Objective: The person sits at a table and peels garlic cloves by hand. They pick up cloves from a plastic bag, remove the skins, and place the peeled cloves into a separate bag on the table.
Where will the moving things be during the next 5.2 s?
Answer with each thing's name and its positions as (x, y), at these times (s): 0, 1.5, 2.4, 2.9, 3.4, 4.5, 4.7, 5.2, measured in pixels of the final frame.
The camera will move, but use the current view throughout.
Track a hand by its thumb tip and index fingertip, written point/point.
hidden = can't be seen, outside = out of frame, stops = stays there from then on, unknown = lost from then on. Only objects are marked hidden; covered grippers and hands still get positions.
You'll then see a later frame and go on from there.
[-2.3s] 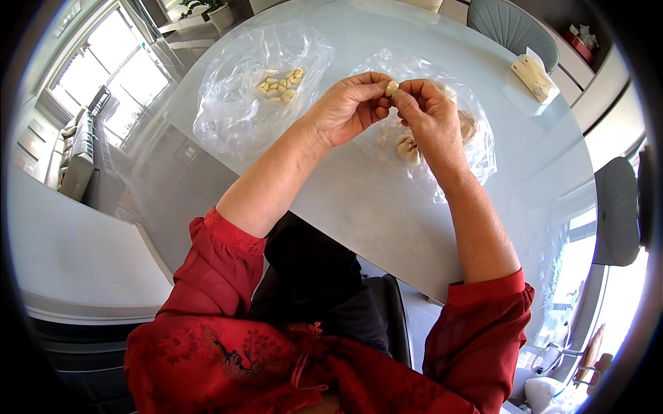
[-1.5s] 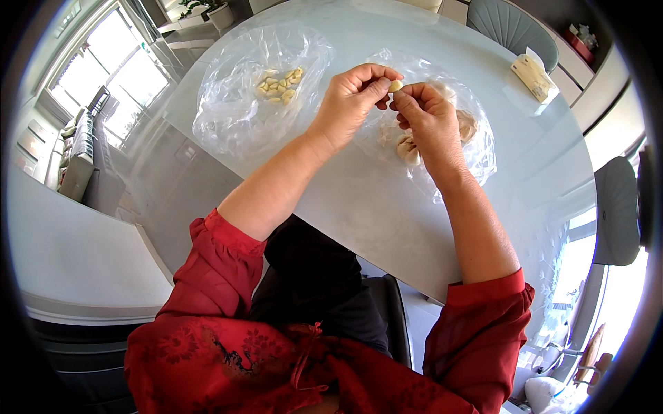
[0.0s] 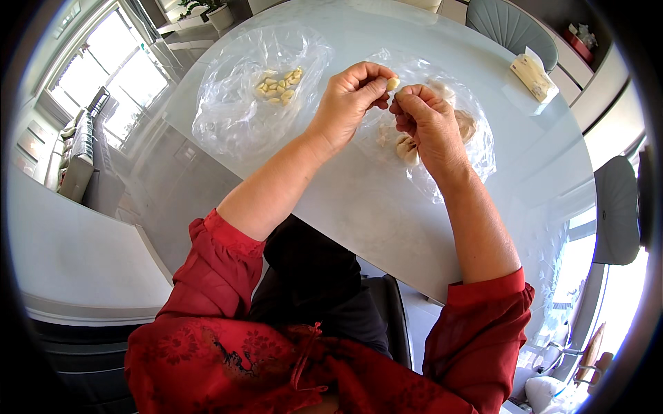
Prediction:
left hand: (387, 79)/(394, 77) (388, 81)/(395, 79) (385, 78)/(392, 74) (386, 84)/(386, 81) (387, 94)/(388, 90) (386, 80)/(387, 80) (385, 82)/(387, 80) (387, 82)/(392, 87)
right hand: (402, 95)/(396, 102) (401, 96)/(396, 102) (409, 92)/(400, 97) (398, 99)/(409, 89) (406, 98)/(410, 100) (416, 89)/(405, 93) (412, 85)/(400, 89) (397, 95)/(393, 107)

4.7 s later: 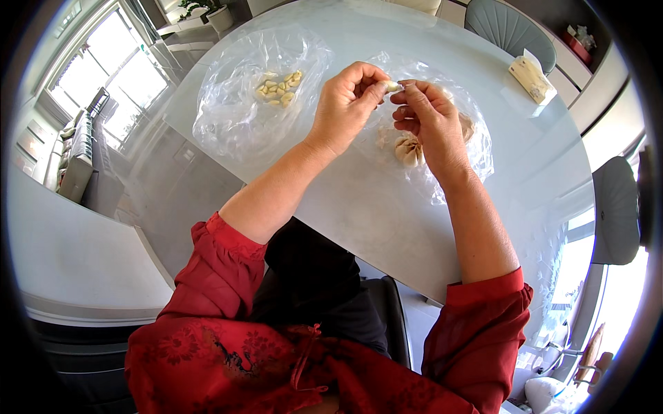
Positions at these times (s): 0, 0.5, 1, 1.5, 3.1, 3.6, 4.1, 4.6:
small pale garlic clove: (392, 86) (391, 98) (387, 87) (391, 96) (398, 94) (393, 95) (390, 101) (385, 92)
left hand: (385, 85)/(386, 83) (386, 85)/(391, 89) (384, 79)/(386, 81) (388, 85)/(391, 88) (389, 84)/(396, 86) (385, 84)/(393, 88) (385, 87)/(392, 99) (383, 86)/(395, 87)
right hand: (411, 88)/(399, 92) (396, 98)/(392, 109) (402, 99)/(391, 102) (399, 103)/(390, 105) (409, 90)/(395, 99) (401, 94)/(393, 103) (399, 101)/(394, 107) (406, 99)/(397, 105)

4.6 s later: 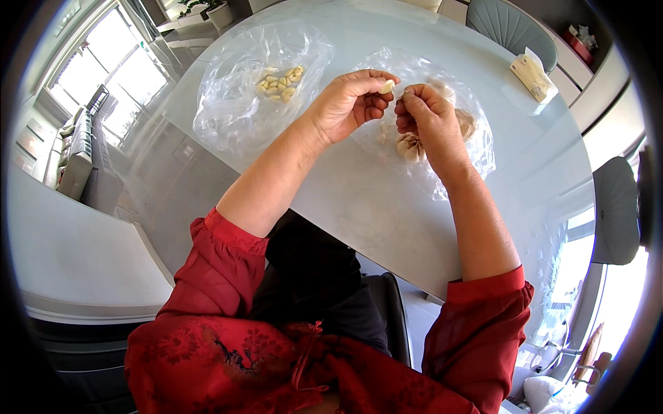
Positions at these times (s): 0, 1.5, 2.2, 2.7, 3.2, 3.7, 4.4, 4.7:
left hand: (384, 81)/(396, 83) (381, 75)/(381, 74) (374, 76)/(380, 76) (379, 88)/(386, 87) (381, 84)/(385, 88) (388, 82)/(391, 85) stops

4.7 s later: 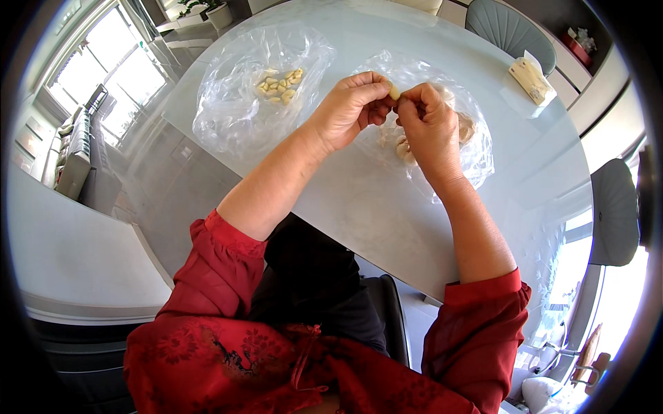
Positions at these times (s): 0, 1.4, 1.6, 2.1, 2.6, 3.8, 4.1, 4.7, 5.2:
small pale garlic clove: (393, 91) (394, 97) (393, 93) (397, 89) (397, 90) (388, 95) (396, 89) (396, 86) (390, 116)
left hand: (386, 82)/(391, 91) (394, 88)/(391, 95) (391, 84)/(393, 91) (393, 84)/(397, 89) (395, 85)/(396, 90) (385, 81)/(388, 86) (388, 81)/(392, 86) (395, 86)/(396, 89) (388, 114)/(387, 119)
right hand: (404, 102)/(404, 105) (405, 105)/(403, 112) (406, 99)/(400, 106) (397, 94)/(391, 97) (406, 94)/(393, 98) (395, 96)/(397, 94) (398, 90)/(400, 98) (400, 90)/(397, 102) (400, 121)/(395, 126)

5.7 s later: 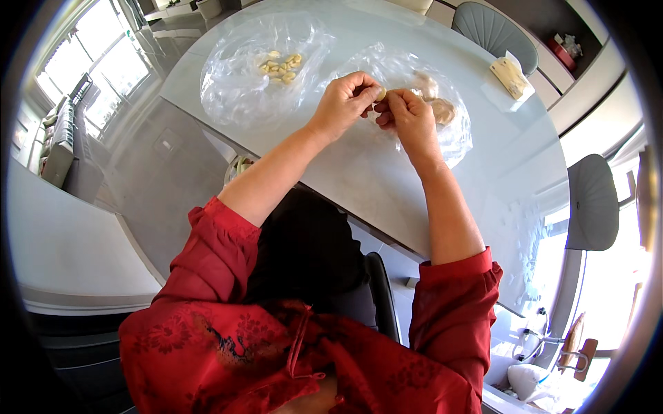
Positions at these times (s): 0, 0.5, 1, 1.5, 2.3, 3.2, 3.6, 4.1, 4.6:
left hand: (380, 88)/(379, 95) (382, 91)/(381, 95) (377, 93)/(379, 93) (367, 81)/(371, 93) (380, 99)/(380, 94) (376, 95)/(377, 92) (378, 99)/(378, 94) (375, 93)/(374, 91) (367, 81)/(370, 82)

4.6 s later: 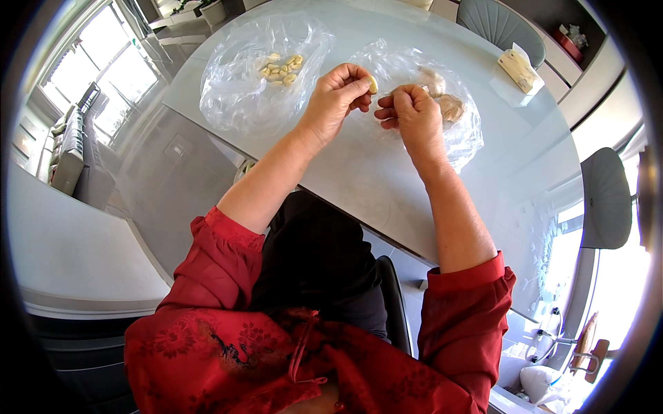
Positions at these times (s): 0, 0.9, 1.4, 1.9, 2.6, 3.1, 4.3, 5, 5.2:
left hand: (367, 79)/(370, 80) (363, 81)/(366, 82) (366, 83)/(366, 86) (366, 85)/(366, 89) (368, 85)/(368, 88) (376, 87)/(377, 93) (379, 86)/(380, 104) (362, 60)/(363, 53) (397, 83)/(397, 84)
right hand: (400, 92)/(388, 98) (389, 91)/(388, 95) (378, 97)/(380, 96) (380, 100)/(384, 103) (382, 97)/(383, 96) (386, 99)/(384, 100) (388, 96)/(386, 95) (456, 89)/(446, 84) (452, 91)/(443, 88)

